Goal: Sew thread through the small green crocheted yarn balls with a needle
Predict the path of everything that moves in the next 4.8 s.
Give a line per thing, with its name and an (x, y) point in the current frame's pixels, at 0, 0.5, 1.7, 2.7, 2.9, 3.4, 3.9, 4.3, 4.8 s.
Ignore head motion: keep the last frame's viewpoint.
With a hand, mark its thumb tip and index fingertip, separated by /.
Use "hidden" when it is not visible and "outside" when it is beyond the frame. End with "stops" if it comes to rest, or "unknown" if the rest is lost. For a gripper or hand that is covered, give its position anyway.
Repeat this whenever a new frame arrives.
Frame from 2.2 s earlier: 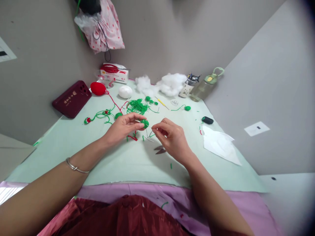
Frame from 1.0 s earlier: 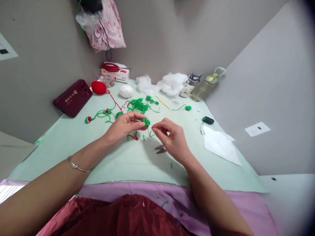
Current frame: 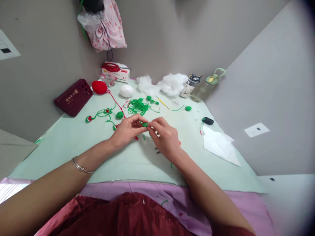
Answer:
sewing needle with dark thread: (148, 126) (287, 67) (153, 126) (150, 126) (150, 125) (149, 127) (148, 125) (150, 121) (220, 100)
left hand: (151, 129)/(147, 125) (150, 129)/(148, 123) (149, 130)/(147, 123) (148, 131)/(146, 123) (148, 131)/(145, 122) (149, 132)/(144, 124) (151, 132)/(146, 126) (151, 132)/(146, 128) (148, 126)/(145, 116)
right hand: (150, 128)/(147, 130) (276, 80)/(265, 87) (158, 125)/(156, 130) (153, 126)/(152, 128) (152, 126)/(151, 129) (150, 127)/(150, 130) (151, 127)/(147, 127) (155, 122)/(153, 125) (215, 106)/(213, 112)

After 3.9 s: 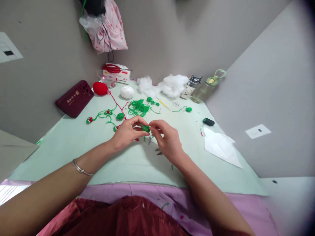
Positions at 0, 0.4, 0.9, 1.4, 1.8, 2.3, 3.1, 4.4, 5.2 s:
small green crocheted ball: (146, 128) (146, 129) (142, 122) (145, 123) (143, 120) (143, 114) (145, 119) (148, 131) (147, 126)
sewing needle with dark thread: (149, 126) (151, 123) (222, 101) (212, 107) (131, 199) (145, 142) (147, 127) (180, 109) (155, 127)
left hand: (152, 133)/(146, 127) (152, 133)/(147, 129) (148, 127)/(145, 117) (148, 127)/(147, 117) (146, 123)/(144, 116) (144, 118)/(142, 110) (147, 122)/(141, 117) (150, 136)/(148, 131) (151, 132)/(147, 125)
right hand: (152, 128)/(148, 128) (155, 124)/(153, 127) (216, 107)/(214, 114) (210, 117)/(207, 117) (142, 204)/(136, 211) (148, 143)/(150, 145) (151, 129)/(149, 131) (184, 108)/(184, 116) (161, 128)/(158, 131)

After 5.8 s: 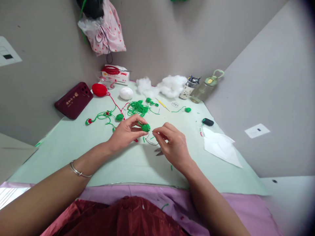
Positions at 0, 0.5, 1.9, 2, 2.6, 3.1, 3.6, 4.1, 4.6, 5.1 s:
small green crocheted ball: (146, 127) (146, 127) (148, 131) (148, 129) (147, 127) (147, 128) (147, 129) (148, 130) (148, 130) (150, 133)
sewing needle with dark thread: (151, 132) (150, 131) (221, 99) (195, 110) (154, 127) (154, 128) stops
right hand: (156, 133)/(153, 137) (151, 131)/(151, 133) (225, 99)/(215, 109) (199, 109)/(193, 111) (162, 126)/(158, 130) (162, 127)/(158, 131) (159, 129)/(155, 133) (157, 132)/(153, 133) (153, 132)/(153, 133) (154, 130)/(155, 132)

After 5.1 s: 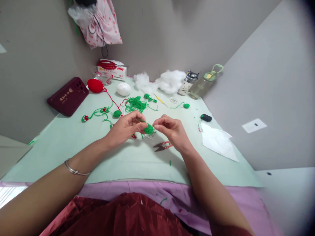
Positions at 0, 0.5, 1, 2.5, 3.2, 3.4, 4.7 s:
small green crocheted ball: (149, 129) (146, 134) (149, 127) (143, 122) (143, 116) (140, 116) (143, 118)
sewing needle with dark thread: (153, 127) (151, 130) (152, 124) (164, 124) (156, 132) (166, 141) (148, 125)
left hand: (150, 125)/(144, 125) (138, 108)/(130, 117) (151, 132)/(150, 128) (147, 126)/(143, 122) (145, 121)/(144, 111) (143, 119)/(141, 113) (145, 121)/(142, 116)
right hand: (153, 126)/(154, 128) (151, 130)/(151, 131) (154, 124)/(152, 125) (169, 127)/(166, 135) (157, 135)/(159, 136) (167, 139)/(166, 138) (150, 128)/(150, 131)

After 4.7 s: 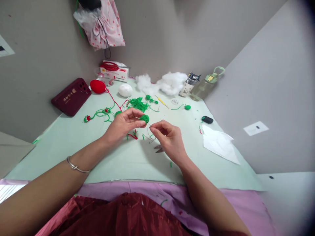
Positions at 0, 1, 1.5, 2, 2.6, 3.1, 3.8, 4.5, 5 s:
small green crocheted ball: (144, 119) (145, 120) (148, 130) (148, 133) (147, 126) (146, 128) (146, 123) stops
sewing needle with dark thread: (150, 126) (150, 126) (151, 127) (178, 111) (191, 105) (190, 107) (152, 128) stops
left hand: (146, 122)/(143, 117) (149, 126)/(145, 119) (151, 134)/(151, 129) (149, 138)/(150, 132) (149, 123)/(148, 123) (150, 132)/(147, 126) (148, 127)/(148, 119) (148, 128)/(148, 120) (149, 128)/(148, 122)
right hand: (151, 129)/(151, 132) (148, 129)/(152, 124) (152, 125)/(154, 128) (180, 109)/(180, 117) (186, 111)/(185, 114) (190, 113)/(187, 117) (158, 130)/(155, 133) (153, 130)/(151, 133) (151, 130)/(151, 133)

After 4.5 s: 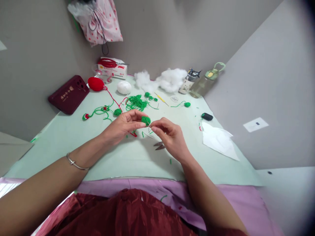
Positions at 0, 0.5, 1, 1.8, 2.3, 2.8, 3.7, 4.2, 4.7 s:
small green crocheted ball: (146, 121) (146, 121) (147, 123) (148, 130) (146, 125) (146, 126) (149, 130) (147, 129) (147, 127)
sewing needle with dark thread: (149, 126) (149, 126) (151, 125) (184, 106) (154, 124) (154, 125) (152, 126) (147, 125) (175, 118)
left hand: (147, 125)/(147, 118) (148, 125)/(147, 119) (150, 128)/(146, 123) (149, 135)/(151, 129) (148, 130)/(146, 122) (147, 131)/(146, 122) (150, 135)/(150, 126) (150, 134)/(151, 129) (150, 132)/(152, 125)
right hand: (152, 127)/(150, 130) (150, 127)/(150, 130) (151, 125)/(154, 126) (184, 106)/(182, 113) (162, 124)/(157, 125) (161, 125)/(156, 128) (155, 127)/(153, 127) (151, 127)/(148, 129) (175, 118)/(172, 121)

